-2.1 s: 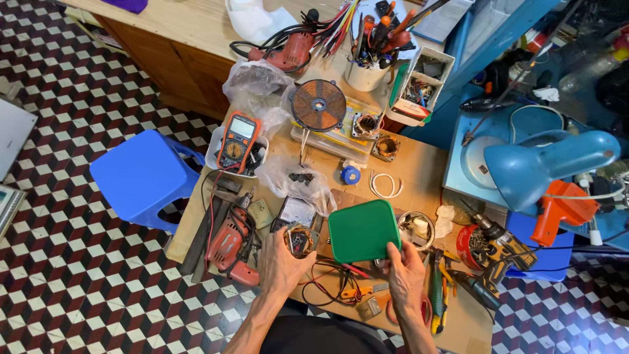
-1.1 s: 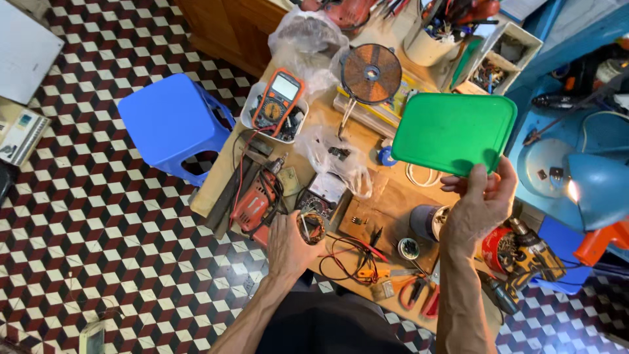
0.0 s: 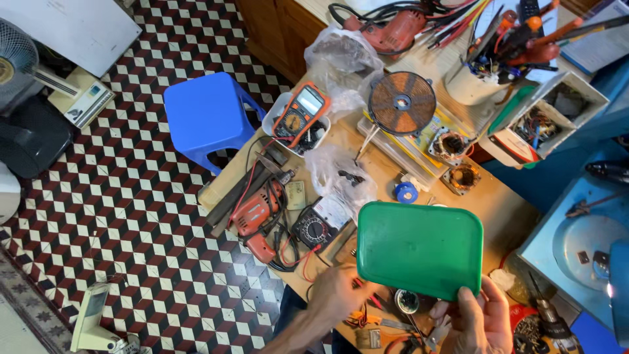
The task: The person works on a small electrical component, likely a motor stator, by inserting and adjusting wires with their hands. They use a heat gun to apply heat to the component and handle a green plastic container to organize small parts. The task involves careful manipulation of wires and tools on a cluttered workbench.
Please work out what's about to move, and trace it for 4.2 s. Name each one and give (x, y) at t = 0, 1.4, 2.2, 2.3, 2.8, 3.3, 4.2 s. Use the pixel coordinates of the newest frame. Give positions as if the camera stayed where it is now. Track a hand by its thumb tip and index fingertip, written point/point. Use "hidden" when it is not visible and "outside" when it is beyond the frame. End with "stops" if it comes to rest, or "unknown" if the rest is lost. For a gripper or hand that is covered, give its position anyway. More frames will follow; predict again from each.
green plastic lid: (420, 250) (311, 98) (285, 113) (282, 109) (342, 180) outside (530, 341)
orange digital multimeter: (300, 114) (297, 197) stops
left hand: (363, 267)/(363, 258) (293, 214)/(291, 179) (273, 102)/(273, 103) (269, 97)/(270, 99) (318, 163)/(323, 153) outside/(473, 332) (502, 315)/(475, 290)
right hand: (466, 294)/(477, 277) (338, 143)/(344, 142) (308, 133)/(313, 134) (308, 128)/(309, 126) (400, 188)/(378, 185) outside (555, 326)/(527, 317)

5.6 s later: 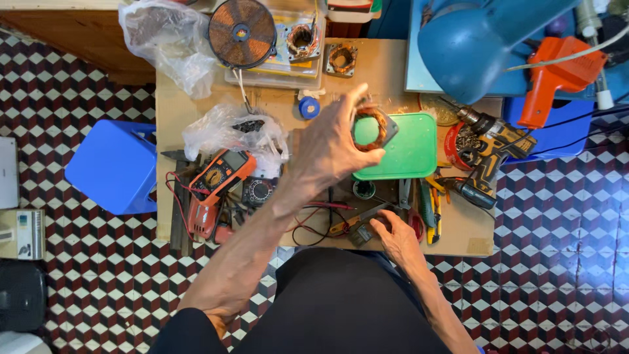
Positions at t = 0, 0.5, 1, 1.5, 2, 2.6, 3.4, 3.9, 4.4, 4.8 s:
copper-wound motor stator with lead wires: (371, 128) (389, 134) (391, 133) (387, 134) (388, 137) (381, 139) (379, 140) (383, 125) stops
left hand: (380, 156)/(358, 86) (392, 158)/(384, 100) (344, 123)/(341, 114) (382, 111)/(377, 112) (395, 113)/(392, 108) (391, 107)/(387, 107) (392, 105)/(387, 100) (301, 141)/(307, 157) (313, 133)/(313, 120) (379, 134)/(375, 131)
right hand: (374, 222)/(380, 214) (381, 223)/(386, 214) (423, 188)/(417, 185) (433, 123)/(430, 115) (417, 113)/(416, 110) (413, 118)/(415, 107) (462, 159)/(460, 153) (473, 158)/(478, 145) (426, 168)/(432, 155) (450, 168)/(439, 180)

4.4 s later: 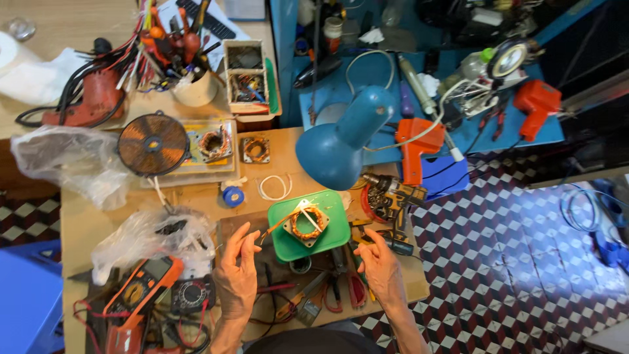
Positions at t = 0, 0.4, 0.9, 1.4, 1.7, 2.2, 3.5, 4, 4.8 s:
small white printed carton: hidden (499, 66) (499, 66) (499, 66) (499, 66) (469, 70) hidden (452, 199) (521, 68)
left hand: (250, 241)/(249, 228) (309, 233)/(305, 229) (356, 243)/(359, 238) (394, 234)/(392, 233) (405, 225)/(403, 234) (481, 191)/(461, 163) (491, 190)/(468, 181) (445, 207)/(468, 195) (449, 202)/(454, 208)
right hand: (362, 247)/(366, 232) (381, 244)/(376, 255) (442, 205)/(435, 202) (480, 161)/(475, 155) (524, 120)/(514, 122) (513, 72)/(512, 28) unknown

